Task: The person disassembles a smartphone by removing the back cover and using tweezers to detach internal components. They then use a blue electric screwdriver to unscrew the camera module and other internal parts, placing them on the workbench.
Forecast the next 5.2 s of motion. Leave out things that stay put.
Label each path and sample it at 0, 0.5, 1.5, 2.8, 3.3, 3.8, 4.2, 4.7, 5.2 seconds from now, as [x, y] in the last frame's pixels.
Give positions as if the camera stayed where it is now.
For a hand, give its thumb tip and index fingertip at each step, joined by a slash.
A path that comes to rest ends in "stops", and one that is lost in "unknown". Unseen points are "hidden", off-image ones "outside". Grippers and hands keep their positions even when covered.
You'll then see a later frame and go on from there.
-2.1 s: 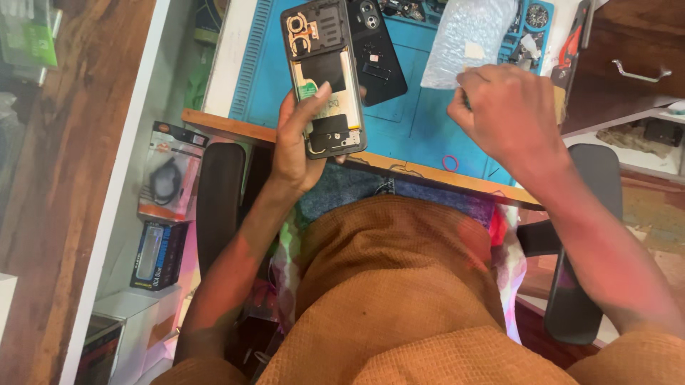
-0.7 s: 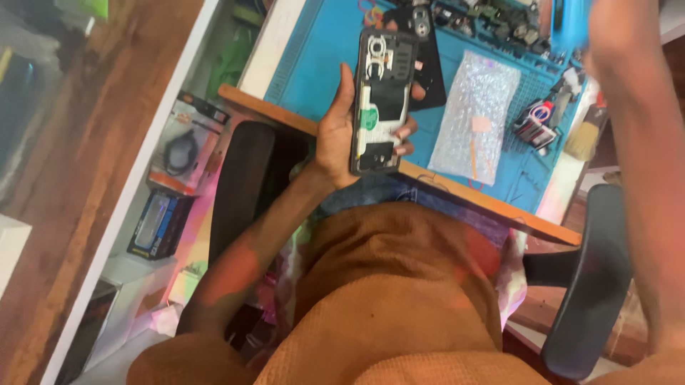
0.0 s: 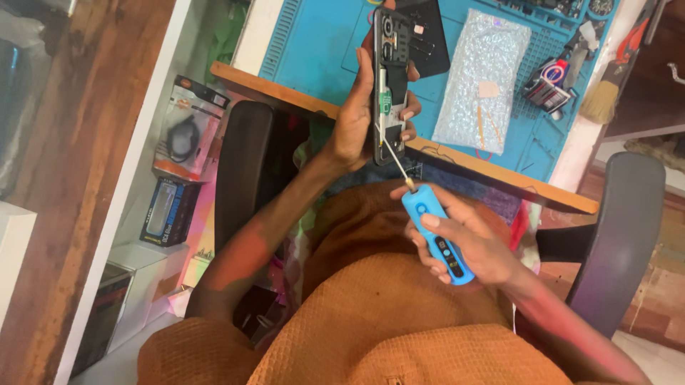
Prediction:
opened smartphone with exposed battery: [391, 88] [386, 87] [410, 130] [410, 133] [410, 136] stops
blue electric screwdriver: [438, 233] [430, 251] [431, 239] [430, 237] [435, 234] [432, 236] [433, 232] stops
left hand: [353, 55]/[408, 53] [348, 57]/[403, 49] [413, 81]/[459, 73] [415, 84]/[460, 81] [416, 88]/[461, 85] [414, 88]/[461, 90] stops
right hand: [425, 219]/[398, 193] [418, 236]/[390, 212] [418, 229]/[395, 207] [417, 227]/[396, 206] [419, 225]/[398, 204] [416, 229]/[399, 207] [416, 227]/[401, 196] [419, 220]/[406, 201] [419, 224]/[408, 198]

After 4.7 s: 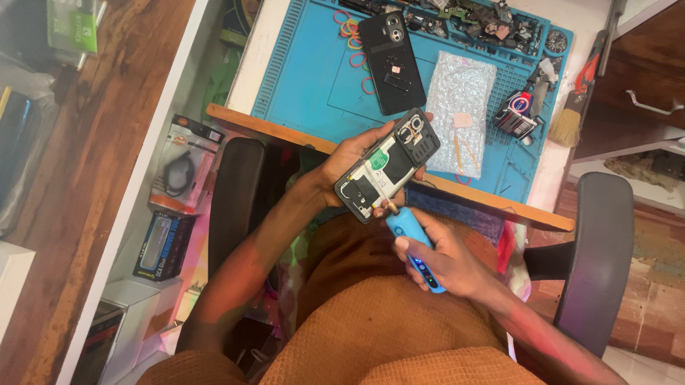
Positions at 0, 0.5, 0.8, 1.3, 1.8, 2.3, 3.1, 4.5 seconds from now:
opened smartphone with exposed battery: [387, 165] [386, 166] [386, 165] [384, 166] [386, 165] [386, 165] [384, 162] [342, 113]
blue electric screwdriver: [415, 248] [415, 248] [418, 244] [418, 241] [422, 239] [420, 239] [413, 242] [408, 264]
left hand: [384, 121]/[427, 121] [385, 121]/[426, 121] [384, 119]/[427, 118] [384, 120]/[425, 118] [386, 121]/[427, 119] [386, 120]/[427, 118] [384, 119]/[425, 117] [311, 92]/[323, 45]
right hand: [399, 241]/[386, 223] [399, 245]/[388, 221] [400, 238]/[394, 227] [400, 237]/[400, 230] [402, 234]/[398, 222] [401, 230]/[396, 214] [396, 243]/[390, 223] [390, 261]/[373, 243]

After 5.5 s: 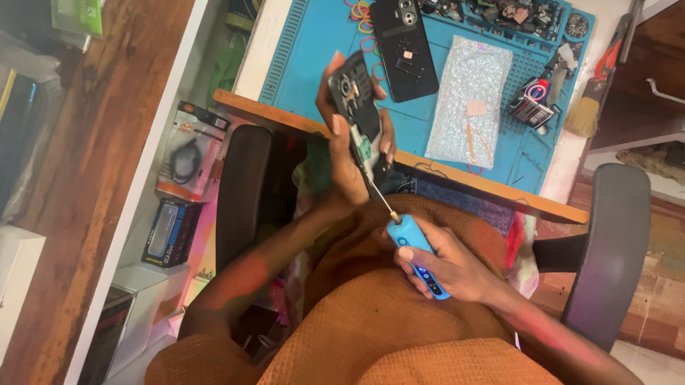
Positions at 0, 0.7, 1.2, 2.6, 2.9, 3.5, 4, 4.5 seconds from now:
opened smartphone with exposed battery: [361, 120] [384, 132] [397, 139] [405, 149] [413, 152] [408, 159] [396, 152] [391, 157]
blue electric screwdriver: [417, 256] [421, 250] [424, 250] [433, 248] [441, 244] [460, 229] [481, 192] [476, 194]
left hand: [327, 119]/[333, 63] [345, 128]/[374, 70] [369, 131]/[392, 76] [388, 142]/[403, 88] [399, 149]/[418, 105] [382, 129]/[418, 97] [385, 97]/[456, 86] [390, 102]/[453, 108]
right hand: [401, 251]/[388, 239] [407, 248]/[393, 232] [415, 245]/[398, 230] [423, 243]/[407, 228] [433, 240]/[414, 223] [453, 222]/[436, 202] [461, 199]/[464, 171] [458, 198]/[460, 172]

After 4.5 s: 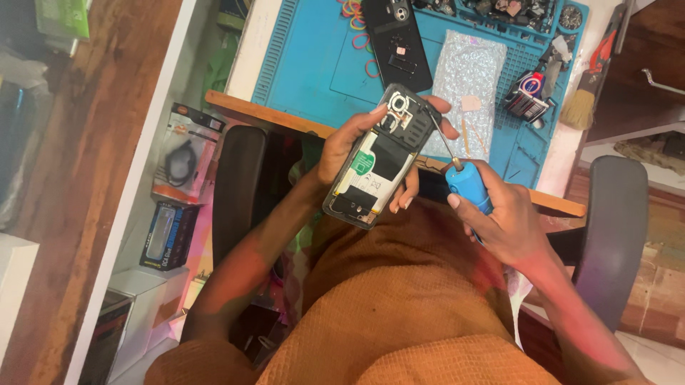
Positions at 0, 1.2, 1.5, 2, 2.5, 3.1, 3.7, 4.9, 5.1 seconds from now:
opened smartphone with exposed battery: [382, 156] [376, 166] [372, 159] [369, 157] [380, 170] [380, 172] [384, 173] [379, 154] [382, 151]
blue electric screwdriver: [469, 190] [463, 186] [465, 187] [469, 189] [467, 188] [466, 188] [466, 188] [496, 180] [486, 185]
left hand: [378, 101]/[442, 105] [386, 115]/[439, 127] [378, 108]/[432, 116] [371, 105]/[432, 111] [393, 121]/[446, 133] [394, 124]/[442, 134] [402, 129]/[444, 138] [385, 128]/[437, 92] [395, 133]/[432, 83]
right hand: [452, 195]/[453, 169] [446, 193]/[453, 177] [449, 194]/[454, 174] [451, 196]/[454, 174] [450, 196]/[456, 170] [449, 196]/[458, 170] [450, 196]/[461, 167] [471, 183]/[489, 148] [463, 190]/[476, 151]

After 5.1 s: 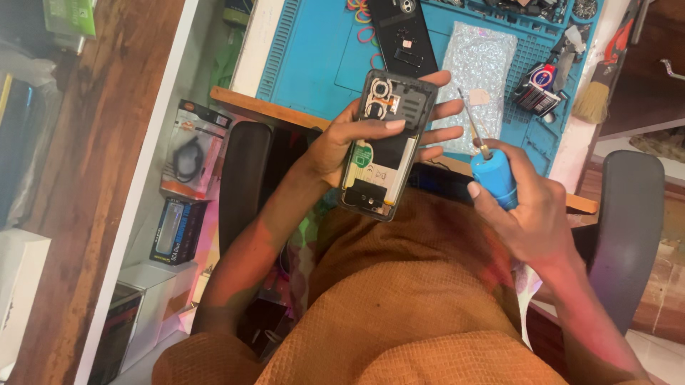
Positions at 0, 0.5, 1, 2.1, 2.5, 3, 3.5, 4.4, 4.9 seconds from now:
opened smartphone with exposed battery: [387, 144] [383, 126] [390, 131] [401, 147] [385, 132] [352, 113] [352, 114] [360, 120] [364, 123]
blue electric screwdriver: [495, 180] [473, 204] [458, 210] [460, 205] [452, 208] [450, 215] [454, 223] [451, 220] [445, 213]
left hand: [401, 126]/[440, 74] [406, 108]/[416, 53] [414, 115]/[418, 64] [426, 136]/[437, 90] [404, 112]/[404, 61] [362, 86]/[348, 30] [365, 92]/[345, 31] [372, 98]/[358, 39] [378, 102]/[366, 40]
right hand: [471, 185]/[485, 145] [452, 201]/[447, 169] [440, 210]/[441, 169] [441, 210]/[455, 156] [434, 215]/[447, 164] [435, 227]/[445, 176] [437, 234]/[451, 182] [434, 230]/[451, 180] [429, 221]/[448, 171]

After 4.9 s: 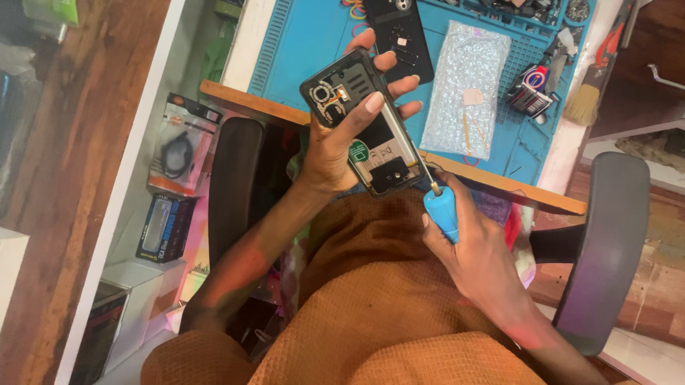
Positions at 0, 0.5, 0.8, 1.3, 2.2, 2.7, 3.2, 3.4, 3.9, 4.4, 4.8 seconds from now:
opened smartphone with exposed battery: [363, 122] [363, 120] [337, 108] [337, 112] [339, 114] [348, 119] [364, 132] [371, 136] [383, 142] [399, 158] [395, 163]
blue electric screwdriver: [442, 213] [447, 201] [453, 234] [453, 237] [451, 226] [446, 217] [440, 212] [440, 207] [448, 196] [489, 187] [453, 215]
left hand: [378, 101]/[366, 38] [372, 96]/[363, 33] [337, 82]/[321, 25] [351, 95]/[321, 29] [354, 100]/[329, 35] [361, 105]/[341, 37] [371, 121]/[375, 60] [379, 123]/[387, 63] [404, 128]/[415, 74] [418, 128]/[444, 87] [377, 91]/[430, 78]
right hand: [426, 221]/[445, 171] [427, 210]/[442, 161] [435, 244]/[444, 194] [435, 246]/[444, 202] [435, 238]/[446, 191] [430, 229]/[446, 175] [424, 220]/[443, 167] [423, 216]/[445, 161] [428, 204]/[454, 148] [462, 192]/[481, 157] [419, 208]/[443, 173]

